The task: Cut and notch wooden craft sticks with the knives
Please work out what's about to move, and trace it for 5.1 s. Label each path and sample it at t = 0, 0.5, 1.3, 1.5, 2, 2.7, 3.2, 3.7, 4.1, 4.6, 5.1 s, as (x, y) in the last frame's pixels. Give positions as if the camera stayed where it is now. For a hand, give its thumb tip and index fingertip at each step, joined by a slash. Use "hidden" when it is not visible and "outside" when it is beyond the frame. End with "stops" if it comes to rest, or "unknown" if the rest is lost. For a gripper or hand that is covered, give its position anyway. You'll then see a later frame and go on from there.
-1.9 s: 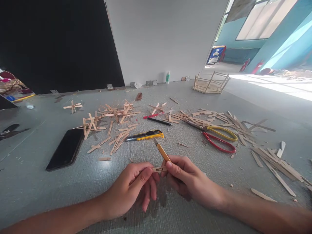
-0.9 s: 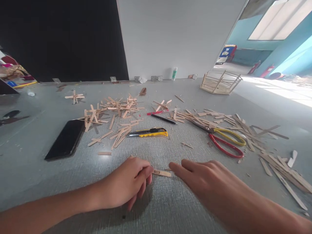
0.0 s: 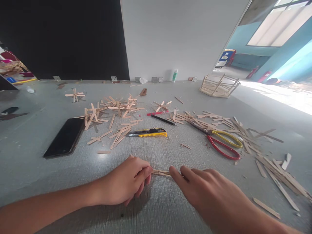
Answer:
right hand: (195, 188)/(178, 182) (185, 181)/(173, 181) (202, 188)/(181, 177) (201, 188)/(175, 174) (198, 187)/(177, 180) (199, 188)/(175, 176) (197, 188)/(172, 171) (196, 187)/(171, 171) (194, 187)/(171, 172) (186, 186)/(170, 171) (178, 182)/(169, 171)

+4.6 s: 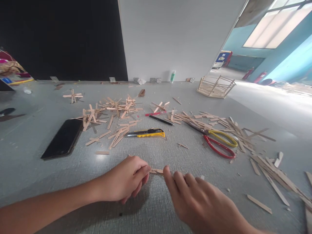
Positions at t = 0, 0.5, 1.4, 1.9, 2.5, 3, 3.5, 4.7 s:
notched wooden craft stick: (156, 171) (155, 171) (155, 170) (153, 169) (153, 156) (158, 163) (152, 164) (146, 146)
left hand: (154, 167)/(143, 186) (153, 165)/(143, 185) (152, 166)/(143, 185) (154, 166)/(142, 185) (149, 159)/(149, 175) (160, 172)/(159, 183) (160, 177)/(151, 180) (149, 151)/(151, 156)
right hand: (182, 184)/(168, 170) (175, 181)/(167, 170) (178, 185)/(165, 173) (175, 183)/(163, 169) (176, 172)/(161, 153) (169, 165)/(159, 165) (168, 168)/(154, 161) (165, 163)/(157, 153)

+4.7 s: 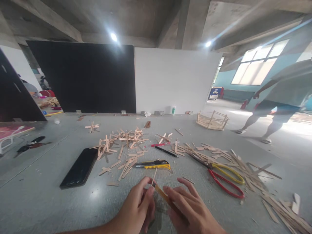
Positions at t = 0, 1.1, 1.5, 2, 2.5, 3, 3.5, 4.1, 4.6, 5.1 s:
slim yellow and metal utility knife: (168, 200) (171, 197) (166, 195) (168, 183) (167, 200) (166, 192) (167, 187) (178, 190) (180, 190) (203, 228)
notched wooden craft stick: (154, 178) (154, 178) (155, 179) (156, 180) (157, 182) (156, 181) (142, 178) (156, 182) (156, 184) (161, 182)
left hand: (157, 184)/(158, 190) (159, 184)/(158, 193) (158, 187)/(158, 191) (159, 189)/(158, 190) (161, 190)/(161, 195) (157, 186)/(157, 199) (153, 181)/(151, 190) (160, 189)/(158, 188) (160, 191)/(156, 189) (161, 194)/(161, 191)
right hand: (173, 199)/(164, 186) (173, 198)/(165, 182) (175, 197)/(165, 185) (179, 193)/(167, 178) (178, 198)/(169, 185) (173, 196)/(163, 191) (176, 189)/(166, 185) (178, 194)/(170, 188) (181, 193)/(172, 183) (179, 210)/(173, 204)

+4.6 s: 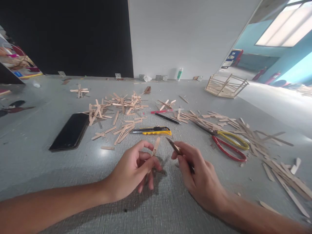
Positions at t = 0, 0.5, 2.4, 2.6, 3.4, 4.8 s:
slim yellow and metal utility knife: (181, 155) (206, 191) (195, 196) (198, 201) (206, 163) (204, 168)
notched wooden craft stick: (155, 149) (160, 148) hidden hidden (165, 152) (163, 158)
right hand: (181, 157)/(173, 149) (180, 173)/(173, 168) (170, 189)/(160, 185) (172, 184)/(161, 177) (184, 159)/(173, 154) (183, 152)/(178, 154)

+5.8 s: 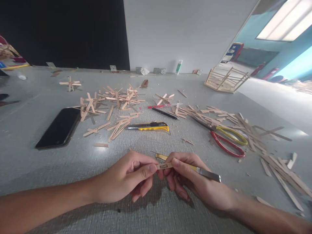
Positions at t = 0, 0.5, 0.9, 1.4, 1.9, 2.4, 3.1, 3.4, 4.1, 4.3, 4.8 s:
slim yellow and metal utility knife: (190, 168) (188, 165) (188, 167) (190, 165) (188, 170) (188, 169) (187, 180) (183, 180) (196, 170) (193, 172) (186, 157)
notched wooden craft stick: (164, 166) (164, 166) (165, 167) (162, 161) (160, 161) (161, 159) (152, 160) (157, 164) (151, 156) stops
left hand: (160, 165)/(155, 188) (159, 164)/(157, 185) (160, 164)/(158, 184) (159, 159)/(158, 165) (162, 165)/(163, 171) (155, 155)/(155, 155) (151, 151)/(151, 165) (158, 161)/(154, 166) (155, 152)/(150, 160) (151, 148)/(149, 155) (154, 150)/(151, 163)
right hand: (170, 159)/(165, 179) (171, 160)/(165, 177) (171, 162)/(164, 181) (172, 158)/(166, 172) (168, 163)/(160, 174) (168, 160)/(162, 171) (171, 175)/(166, 190) (159, 169)/(161, 185) (186, 155)/(172, 154) (179, 155)/(172, 160) (179, 153)/(170, 146)

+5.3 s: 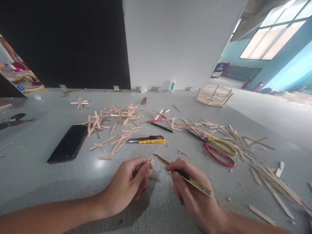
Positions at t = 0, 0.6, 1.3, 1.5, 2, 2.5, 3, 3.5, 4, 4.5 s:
slim yellow and metal utility knife: (183, 175) (186, 177) (187, 182) (191, 197) (183, 199) (188, 202) (173, 203) (175, 206) (171, 205) (166, 206)
notched wooden craft stick: (150, 165) (149, 164) (150, 165) (151, 169) stops
left hand: (152, 161)/(152, 176) (153, 161)/(152, 175) (153, 163)/(153, 176) (153, 166)/(153, 180) (154, 170)/(148, 189) (153, 173)/(144, 190) (155, 170)/(147, 190) (152, 170)/(147, 187) stops
right hand: (173, 171)/(166, 174) (175, 174)/(167, 175) (176, 178)/(169, 180) (181, 201)/(171, 193) (169, 198)/(165, 196) (178, 211)/(165, 190) (167, 203)/(158, 187) (167, 205)/(155, 188) (164, 199)/(154, 192) (158, 207)/(149, 188)

